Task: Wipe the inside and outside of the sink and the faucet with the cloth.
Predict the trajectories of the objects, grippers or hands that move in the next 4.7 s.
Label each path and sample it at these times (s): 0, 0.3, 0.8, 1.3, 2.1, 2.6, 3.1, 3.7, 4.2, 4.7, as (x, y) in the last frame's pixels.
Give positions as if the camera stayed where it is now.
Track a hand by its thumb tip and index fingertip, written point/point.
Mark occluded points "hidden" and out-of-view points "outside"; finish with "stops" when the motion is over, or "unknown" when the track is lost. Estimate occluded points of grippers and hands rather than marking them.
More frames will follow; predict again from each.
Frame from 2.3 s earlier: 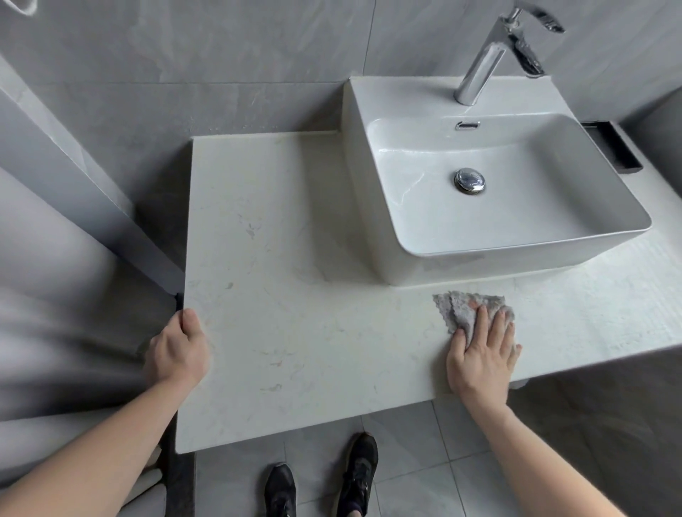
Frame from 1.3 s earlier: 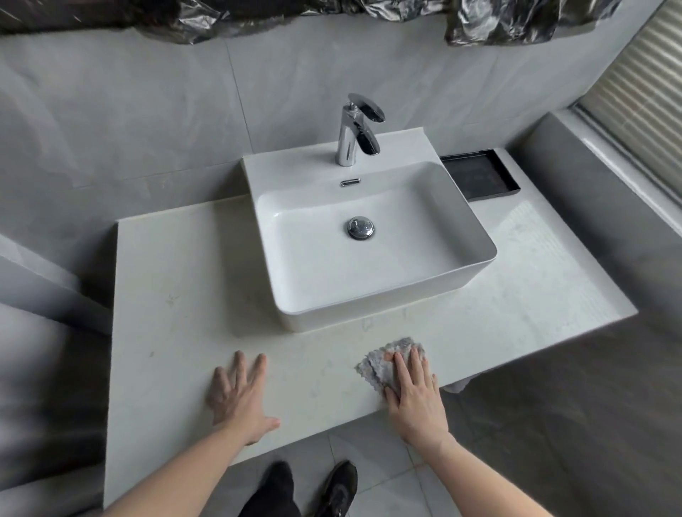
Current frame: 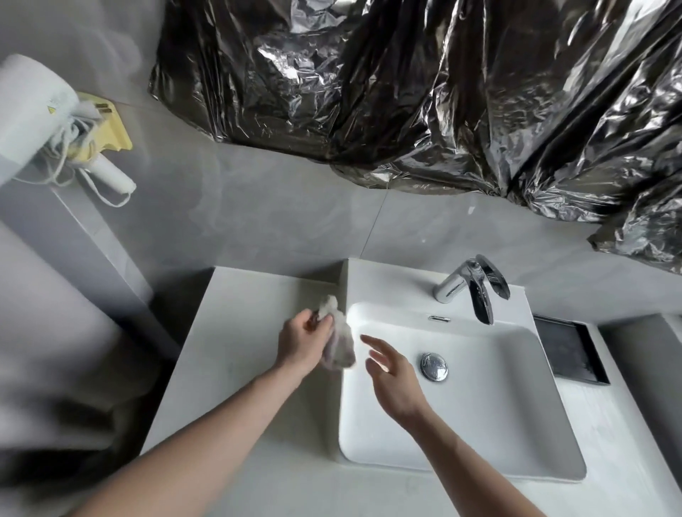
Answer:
gray cleaning cloth: (336, 336) (333, 274) (338, 308) (346, 288) (329, 394) (336, 365) (376, 499) (390, 480) (428, 486) (425, 489)
left hand: (331, 317)/(321, 332) (334, 278)/(332, 283) (345, 317)/(340, 313) (349, 296)/(347, 298) (342, 397)/(357, 416) (348, 364)/(356, 382) (374, 453)/(390, 502) (342, 454)/(340, 455) (342, 427)/(348, 416) (343, 426)/(344, 413)
right hand: (370, 365)/(359, 340) (399, 415)/(398, 389) (405, 440)/(394, 415) (396, 441)/(391, 413) (399, 444)/(388, 418) (400, 458)/(390, 474) outside (385, 489)/(393, 483) (430, 494)/(435, 492) (434, 496)/(434, 485)

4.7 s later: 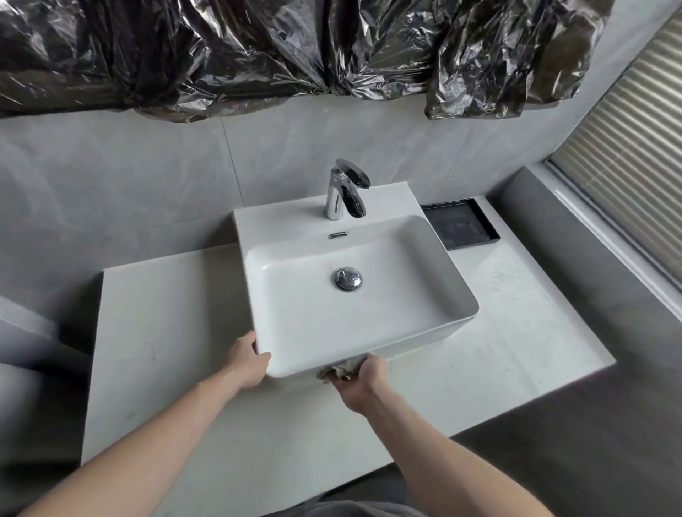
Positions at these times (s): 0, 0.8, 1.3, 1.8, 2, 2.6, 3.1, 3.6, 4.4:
gray cleaning cloth: (342, 370) (451, 335) (465, 274) (425, 223) (413, 200) (447, 250) (423, 218) (428, 229) (443, 253)
left hand: (267, 355)/(266, 345) (261, 362)/(258, 359) (260, 363)/(254, 360) (258, 359)/(251, 360) (256, 361)/(249, 364) (259, 360)/(254, 363) (256, 360)/(243, 360) (254, 358)/(239, 357) (258, 359)/(243, 354)
right hand: (351, 372)/(349, 364) (457, 346)/(470, 333) (464, 288)/(454, 285) (427, 229)/(418, 230) (413, 204)/(403, 204) (446, 247)/(433, 249) (420, 217)/(407, 224) (424, 227)/(407, 238) (441, 256)/(433, 249)

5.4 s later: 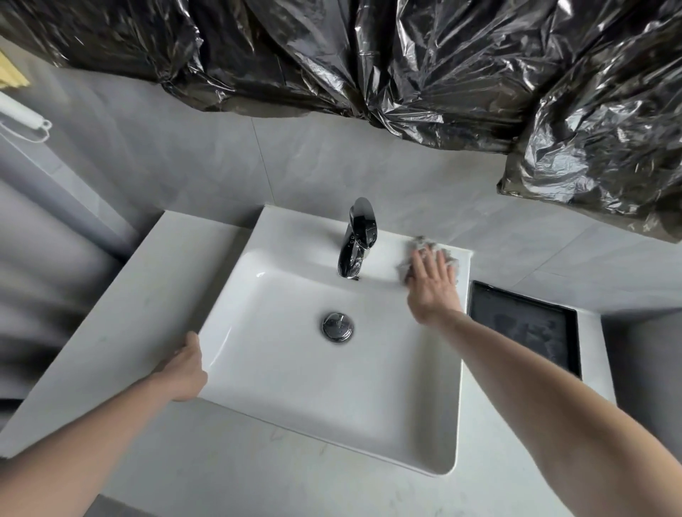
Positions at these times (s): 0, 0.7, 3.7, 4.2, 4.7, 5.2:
gray cleaning cloth: (426, 259) (389, 273) hidden (247, 263) (216, 362) (255, 402)
left hand: (189, 370)/(190, 353) (190, 371)/(187, 336) unknown
right hand: (420, 284)/(421, 249) (375, 306)/(370, 266) unknown

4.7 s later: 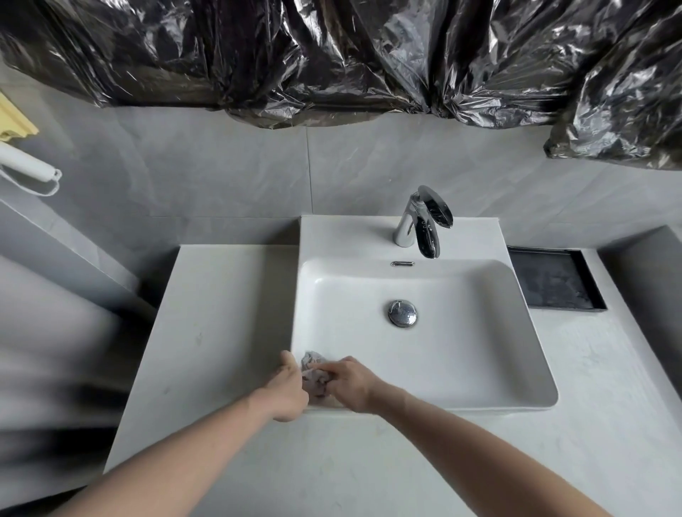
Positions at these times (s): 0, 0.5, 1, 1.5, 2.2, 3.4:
gray cleaning cloth: (314, 374) (374, 396) (438, 385) (384, 380) (356, 393) (496, 299)
left hand: (294, 388)/(275, 352) (288, 381)/(261, 357) (297, 386)/(282, 348) (298, 385)/(286, 349) (292, 382)/(265, 359) (295, 389)/(283, 366)
right hand: (340, 388)/(313, 379) (380, 398)/(373, 407) (441, 393)/(426, 385) (395, 396)/(374, 393) (364, 407)/(346, 402) (512, 319)/(493, 295)

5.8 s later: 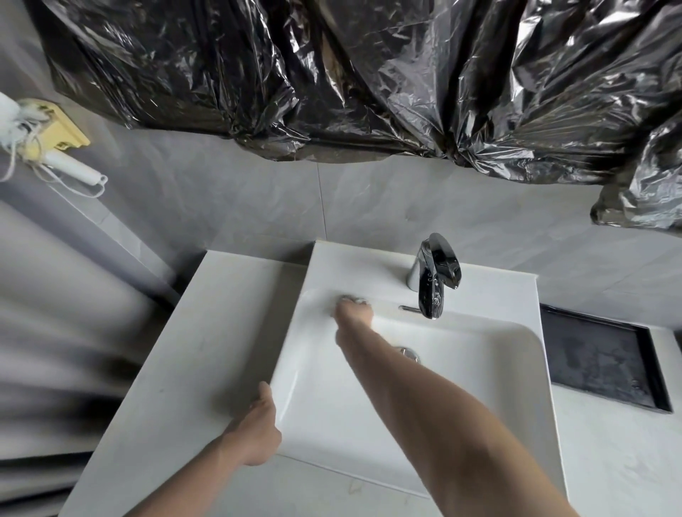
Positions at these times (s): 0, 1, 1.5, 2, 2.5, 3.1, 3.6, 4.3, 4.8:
gray cleaning cloth: (352, 302) (440, 256) (436, 258) (449, 345) (436, 307) (427, 319) (421, 310) (465, 265) (454, 267)
left hand: (263, 425)/(252, 384) (263, 425)/(261, 392) (279, 382)/(281, 356) (404, 278)/(418, 253) (449, 257)/(442, 250) (450, 258)/(436, 251) (453, 258)/(438, 243) (455, 256)/(447, 226) (453, 254)/(448, 221)
right hand: (341, 299)/(347, 300) (460, 264)/(444, 255) (459, 281)/(435, 252) (473, 368)/(444, 342) (444, 322)/(432, 285) (442, 353)/(420, 315) (443, 298)/(422, 282) (475, 269)/(466, 261) (443, 272)/(435, 261)

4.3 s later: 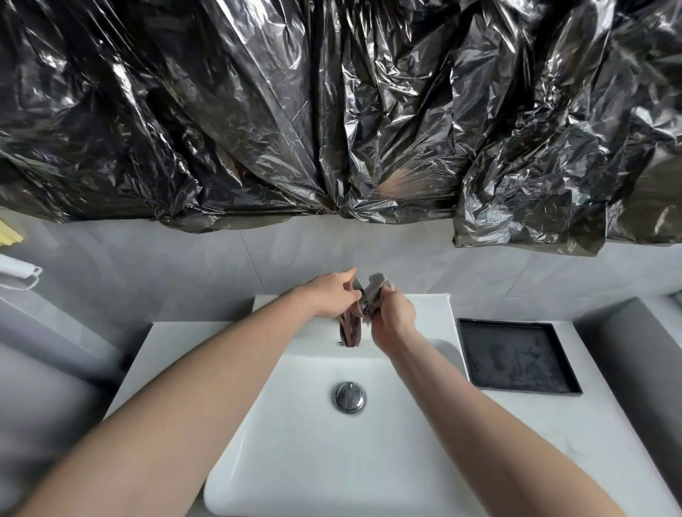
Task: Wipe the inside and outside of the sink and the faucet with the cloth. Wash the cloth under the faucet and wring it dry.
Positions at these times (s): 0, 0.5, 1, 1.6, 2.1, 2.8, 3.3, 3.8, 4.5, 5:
gray cleaning cloth: (374, 295) (369, 299) (332, 345) (335, 341) (362, 361) (390, 435) (388, 394) (358, 399) (358, 386) (351, 386)
left hand: (361, 289)/(355, 265) (359, 288)/(355, 261) (360, 288)/(356, 267) (359, 287)/(355, 262) (358, 288)/(356, 264) (359, 295)/(359, 299) (355, 284)/(360, 298) (356, 402)/(351, 406) (344, 354)/(346, 359) (359, 349)/(362, 357)
right hand: (383, 297)/(373, 292) (362, 304)/(352, 296) (357, 346)/(337, 343) (362, 332)/(342, 329) (373, 362)/(358, 365) (397, 418)/(385, 425) (400, 375)/(398, 385) (373, 396)/(362, 384) (386, 360)/(393, 362) (363, 385)/(360, 373)

